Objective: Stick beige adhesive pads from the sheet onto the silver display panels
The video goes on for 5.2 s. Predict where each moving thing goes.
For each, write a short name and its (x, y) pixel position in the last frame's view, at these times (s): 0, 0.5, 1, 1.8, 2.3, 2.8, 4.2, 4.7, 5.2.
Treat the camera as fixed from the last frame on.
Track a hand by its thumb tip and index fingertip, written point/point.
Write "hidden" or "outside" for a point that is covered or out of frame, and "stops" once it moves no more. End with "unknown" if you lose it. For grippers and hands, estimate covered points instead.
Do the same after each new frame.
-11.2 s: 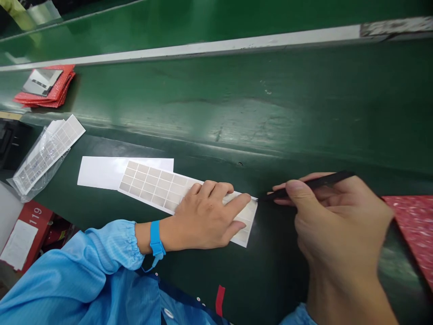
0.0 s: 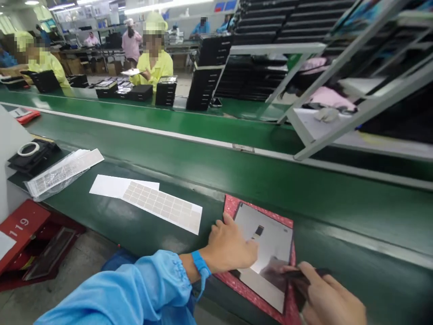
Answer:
black tweezers: hidden hidden hidden (148, 191) (188, 211) (231, 211) hidden (241, 203) outside
silver display panel on red bubble sleeve: (260, 253) (160, 220) (86, 196) (107, 196) (104, 187) stops
beige adhesive pad: hidden hidden hidden hidden hidden hidden (208, 214) (217, 214) hidden

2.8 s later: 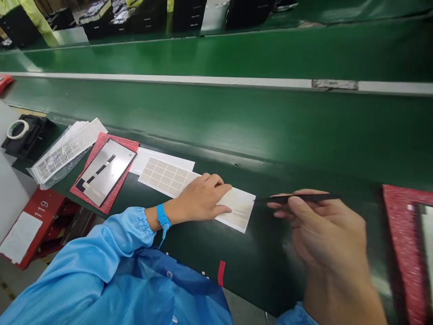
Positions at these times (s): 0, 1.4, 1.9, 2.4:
black tweezers: (298, 198) hidden (322, 185) outside
beige adhesive pad: hidden (249, 196) (267, 199) hidden
left hand: (234, 210)/(230, 192) (236, 211)/(233, 190) (232, 208)/(231, 185) (386, 306)/(355, 263)

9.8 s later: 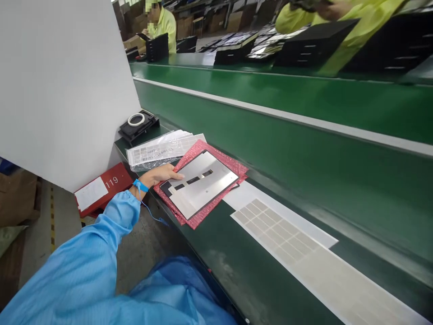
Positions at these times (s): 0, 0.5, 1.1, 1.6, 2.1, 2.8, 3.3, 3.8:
silver display panel on red bubble sleeve: (200, 183) (192, 172) stops
left hand: (187, 180)/(179, 181) (335, 274)/(330, 269) outside/(426, 312) outside outside (407, 315)/(432, 304) unknown

